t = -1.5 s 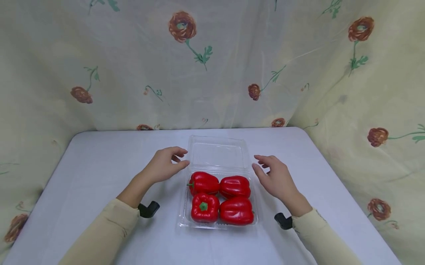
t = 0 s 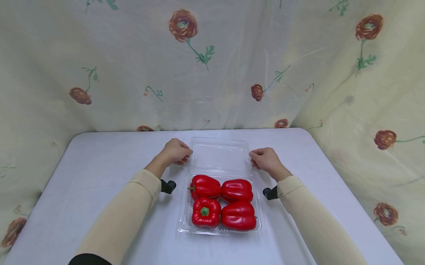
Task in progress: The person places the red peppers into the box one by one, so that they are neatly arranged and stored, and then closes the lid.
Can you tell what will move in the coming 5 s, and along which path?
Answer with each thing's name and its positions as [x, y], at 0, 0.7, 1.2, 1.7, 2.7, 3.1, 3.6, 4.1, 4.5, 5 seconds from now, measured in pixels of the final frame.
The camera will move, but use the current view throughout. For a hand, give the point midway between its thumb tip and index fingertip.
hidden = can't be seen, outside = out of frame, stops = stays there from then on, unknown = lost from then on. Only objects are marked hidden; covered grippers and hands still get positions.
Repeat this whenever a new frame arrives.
clear plastic clamshell box lid: [220, 155] [222, 146] [225, 145] [228, 152] [225, 191] [224, 200] [224, 202] stops
left hand: [198, 151] [197, 143] [197, 146] [196, 156] [192, 187] [191, 194] [188, 203] [186, 208] [188, 209] [190, 215]
right hand: [252, 153] [256, 147] [260, 150] [266, 161] [267, 193] [265, 201] [267, 204] [267, 212] [264, 219] [262, 219]

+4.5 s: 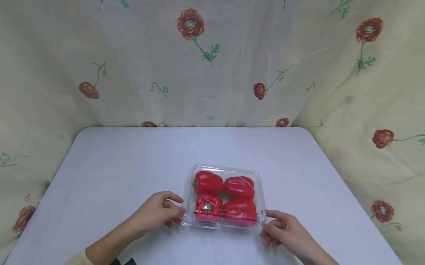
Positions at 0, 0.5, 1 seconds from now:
left hand: [192, 201] [193, 207] [193, 210]

